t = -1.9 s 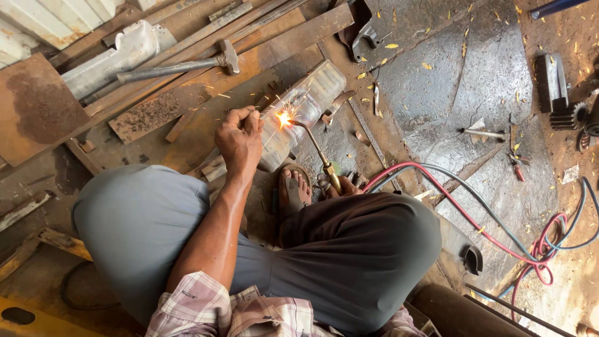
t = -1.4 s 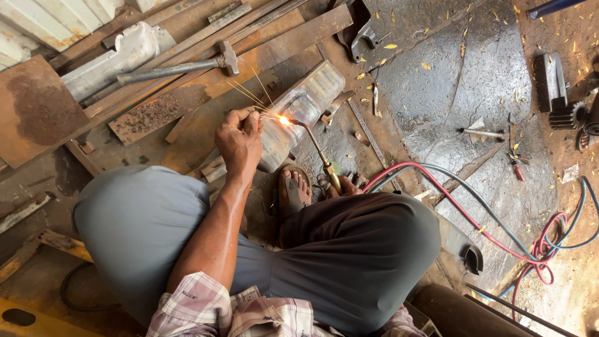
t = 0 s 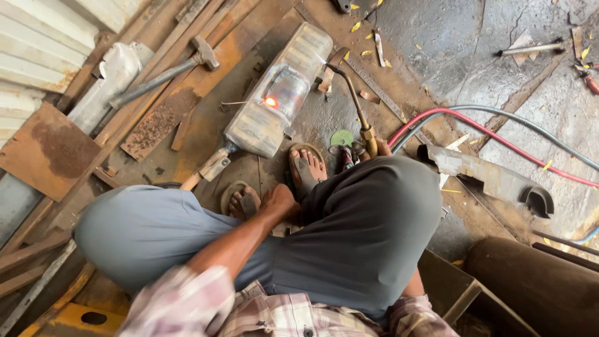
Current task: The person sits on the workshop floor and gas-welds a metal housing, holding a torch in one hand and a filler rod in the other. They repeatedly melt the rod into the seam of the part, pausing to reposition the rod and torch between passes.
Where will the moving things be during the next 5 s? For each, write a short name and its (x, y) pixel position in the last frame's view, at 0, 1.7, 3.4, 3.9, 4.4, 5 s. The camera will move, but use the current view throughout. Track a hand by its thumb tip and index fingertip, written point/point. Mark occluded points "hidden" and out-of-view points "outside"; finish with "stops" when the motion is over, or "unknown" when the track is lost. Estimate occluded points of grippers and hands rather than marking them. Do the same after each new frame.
brass gas welding torch: (361, 116) (383, 130) (394, 117) (396, 114) (354, 113) (309, 112)
left hand: (295, 193)/(287, 196) (300, 100)/(294, 103) unknown
right hand: (359, 136)/(361, 127) (389, 160)/(392, 148) (393, 158)/(399, 144) (394, 154)/(398, 141) (365, 136)/(369, 129) (321, 139)/(324, 135)

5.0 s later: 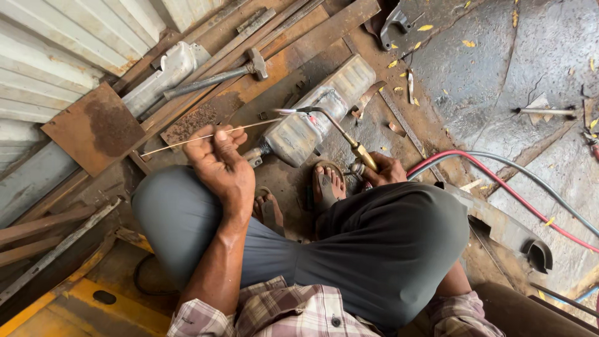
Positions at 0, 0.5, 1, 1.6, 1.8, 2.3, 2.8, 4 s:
brass gas welding torch: (351, 141) (341, 142) (338, 142) (340, 142) (344, 139) (360, 154) (353, 152) (351, 150)
left hand: (222, 134)/(215, 131) (222, 130)/(212, 128) (226, 129)/(217, 128) (225, 129)/(218, 128) (225, 128)/(217, 128) (250, 123)/(242, 121) (250, 118)/(241, 119) (245, 115)/(235, 117)
right hand: (358, 168)/(360, 164) (356, 169)/(355, 162) (353, 168)/(352, 163) (350, 167)/(352, 161) (355, 165)/(356, 160) (365, 177)/(370, 173) (355, 171)/(356, 164) (354, 172)/(357, 166)

